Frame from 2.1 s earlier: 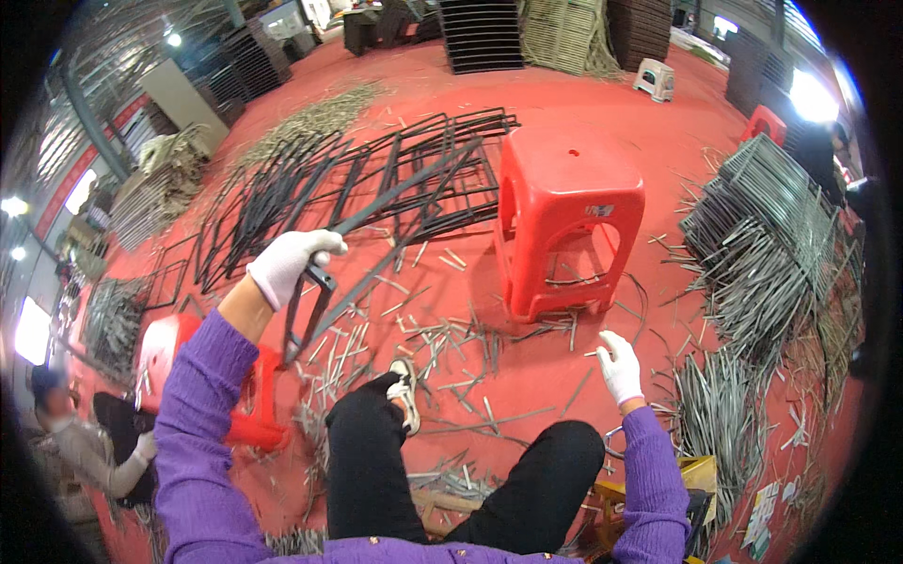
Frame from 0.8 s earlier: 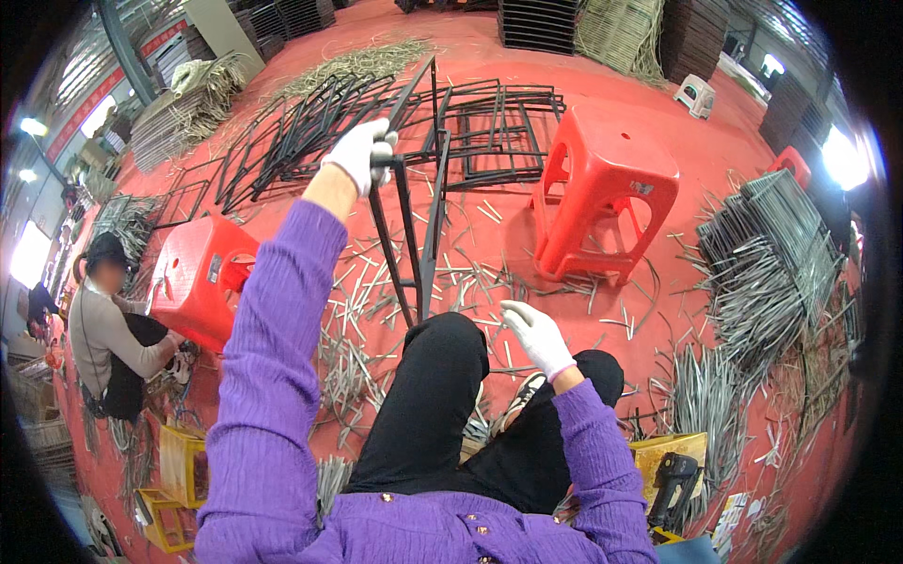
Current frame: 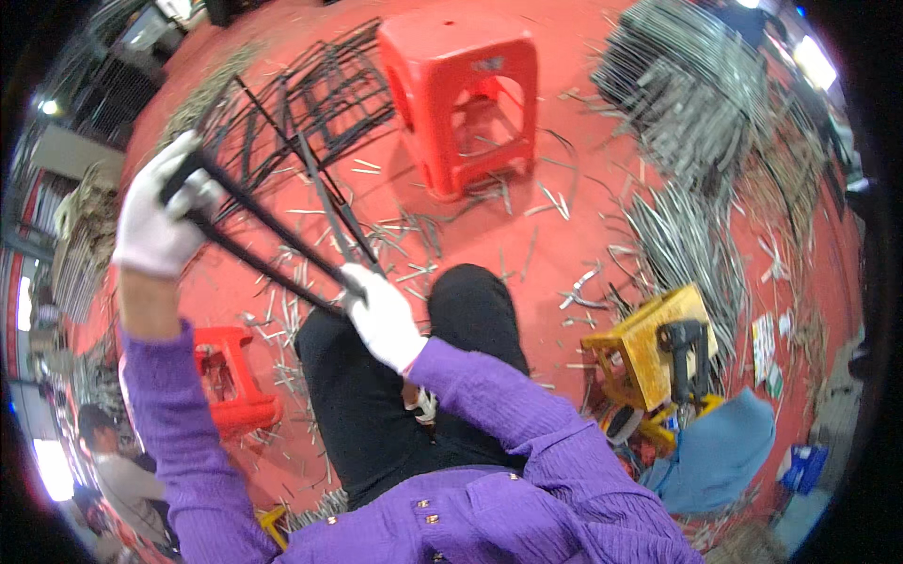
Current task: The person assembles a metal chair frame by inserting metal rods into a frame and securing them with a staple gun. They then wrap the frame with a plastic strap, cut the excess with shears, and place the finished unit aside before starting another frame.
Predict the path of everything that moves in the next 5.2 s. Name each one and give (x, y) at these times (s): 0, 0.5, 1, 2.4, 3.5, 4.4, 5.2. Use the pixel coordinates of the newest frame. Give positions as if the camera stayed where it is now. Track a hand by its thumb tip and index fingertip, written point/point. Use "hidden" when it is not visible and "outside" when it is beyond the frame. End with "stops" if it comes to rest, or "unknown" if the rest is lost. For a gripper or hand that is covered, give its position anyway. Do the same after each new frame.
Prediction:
black metal chair frame: (289, 219) (350, 238) (347, 225) (310, 237) (291, 223) (294, 200) (297, 200)
black pneumatic staple gun: (684, 352) (684, 352) (684, 352) (684, 352) (682, 341) (522, 317) (500, 323)
short gray plastic strip: hidden (557, 251) (527, 258) (307, 273) (328, 259) (355, 227) (361, 221)
left hand: (183, 143)/(196, 138) (154, 210)/(162, 152) (250, 363)/(264, 317) (321, 271)/(295, 267) (346, 277)/(370, 265) (353, 252)/(381, 241) (353, 252)/(373, 234)
right hand: (347, 298)/(353, 271) (432, 327)/(437, 299) (517, 288)/(524, 295) (388, 340)/(380, 327) (675, 367)/(689, 354) (498, 357)/(498, 328) (485, 352)/(484, 319)

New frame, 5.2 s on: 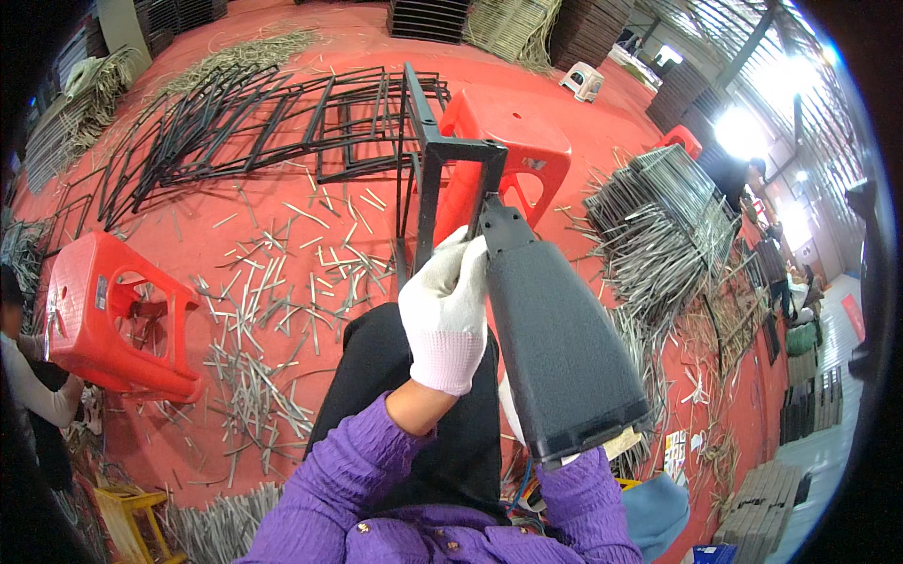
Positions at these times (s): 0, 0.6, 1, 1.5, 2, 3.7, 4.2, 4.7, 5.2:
black metal chair frame: (444, 190) (443, 197) (444, 193) (450, 171) (434, 191) (441, 182) (434, 189) (430, 182) (445, 220)
black pneumatic staple gun: (555, 338) (545, 367) (533, 368) (604, 343) (577, 357) (503, 364) (500, 356) (604, 378) (603, 429)
short gray plastic strip: (477, 233) (470, 243) (472, 231) (470, 168) (451, 218) (460, 233) (456, 233) hidden hidden
left hand: (480, 251)/(488, 246) (465, 280)/(477, 282) (458, 277)/(471, 272) (477, 192)/(470, 197) (457, 258)/(455, 279) (453, 255)/(454, 229) (453, 252)/(457, 228) (380, 44)/(379, 38) (412, 30)/(424, 84)
right hand: (512, 370)/(513, 346) (492, 401)/(498, 369) (488, 399)/(508, 346) (517, 391)/(534, 360) (512, 395)/(520, 378) (465, 413)/(490, 348) (458, 407)/(484, 341) (589, 401)/(593, 390) (586, 443)/(614, 425)

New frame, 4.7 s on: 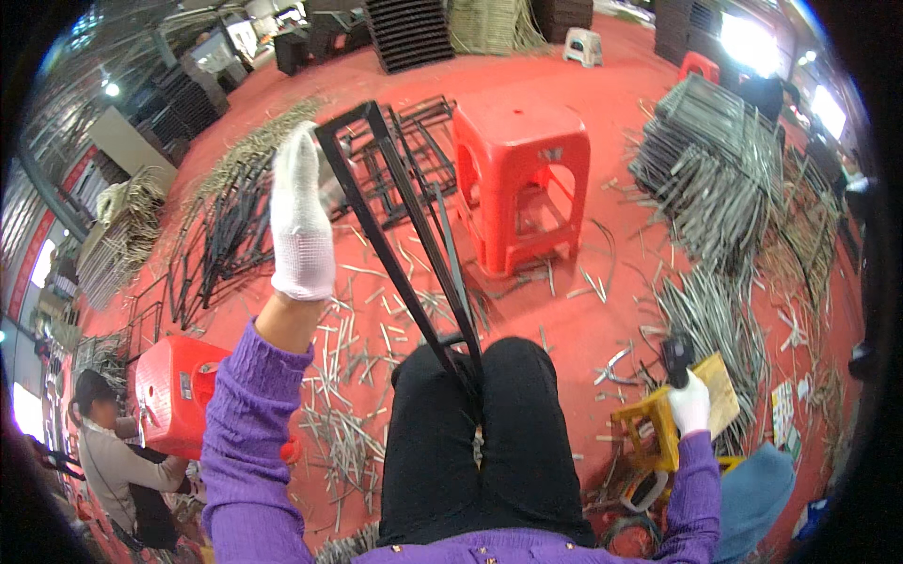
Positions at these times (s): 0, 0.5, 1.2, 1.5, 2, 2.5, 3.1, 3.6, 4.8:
black metal chair frame: (409, 233) (442, 260) (372, 274) (353, 282) (363, 263) (400, 220) (383, 277) (362, 243) (570, 297)
black pneumatic staple gun: (679, 361) (697, 410) stops
left hand: (299, 137)/(310, 122) (324, 107)/(372, 141) (245, 127)/(293, 149) (204, 152)/(222, 181) (197, 153)/(223, 167) (396, 337)/(364, 309) (398, 404)/(382, 403) (205, 346)/(196, 345) (528, 288)/(511, 241)
right hand: (672, 387)/(676, 373) (685, 427)/(710, 401) (442, 395)/(444, 375) (419, 402)/(429, 395) (460, 365)/(472, 355) (412, 247)/(417, 236) (347, 186)/(344, 195) (591, 50)/(548, 50) (678, 215)/(664, 213)

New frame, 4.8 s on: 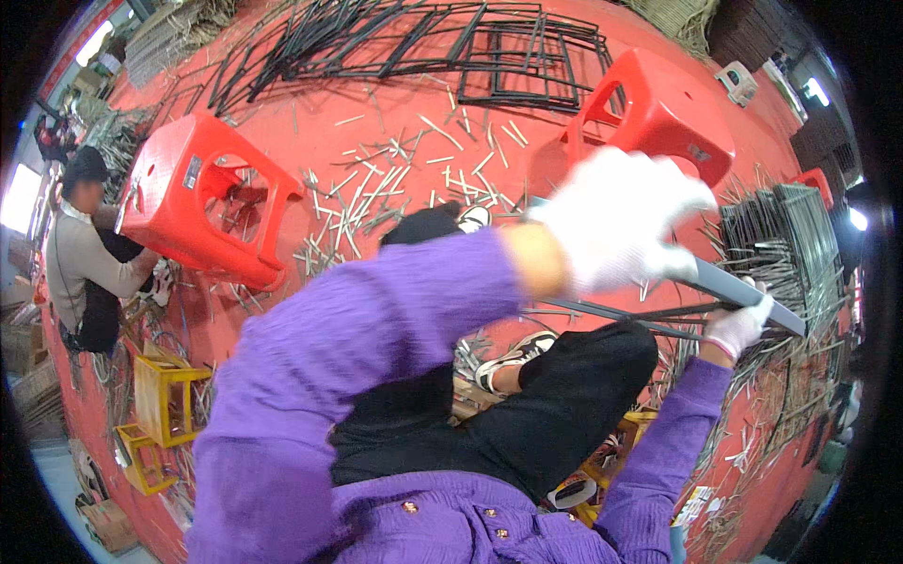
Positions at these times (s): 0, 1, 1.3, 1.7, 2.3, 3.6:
black metal chair frame: (663, 289) (713, 351) (716, 355) (712, 342) (646, 296) (651, 275)
long gray plastic strip: hidden (365, 297) (369, 304) (394, 281) (253, 297) (678, 209)
left hand: (679, 266)/(684, 209) (355, 327)/(359, 327) (385, 336)/(373, 329) (358, 276)/(363, 291) (214, 180)/(241, 194) (469, 122)/(476, 146)
right hand: (768, 293)/(758, 281) (799, 284)/(798, 278) (806, 289)/(801, 283) (800, 283)/(789, 278) (777, 257)/(782, 255) (800, 301)/(800, 290)

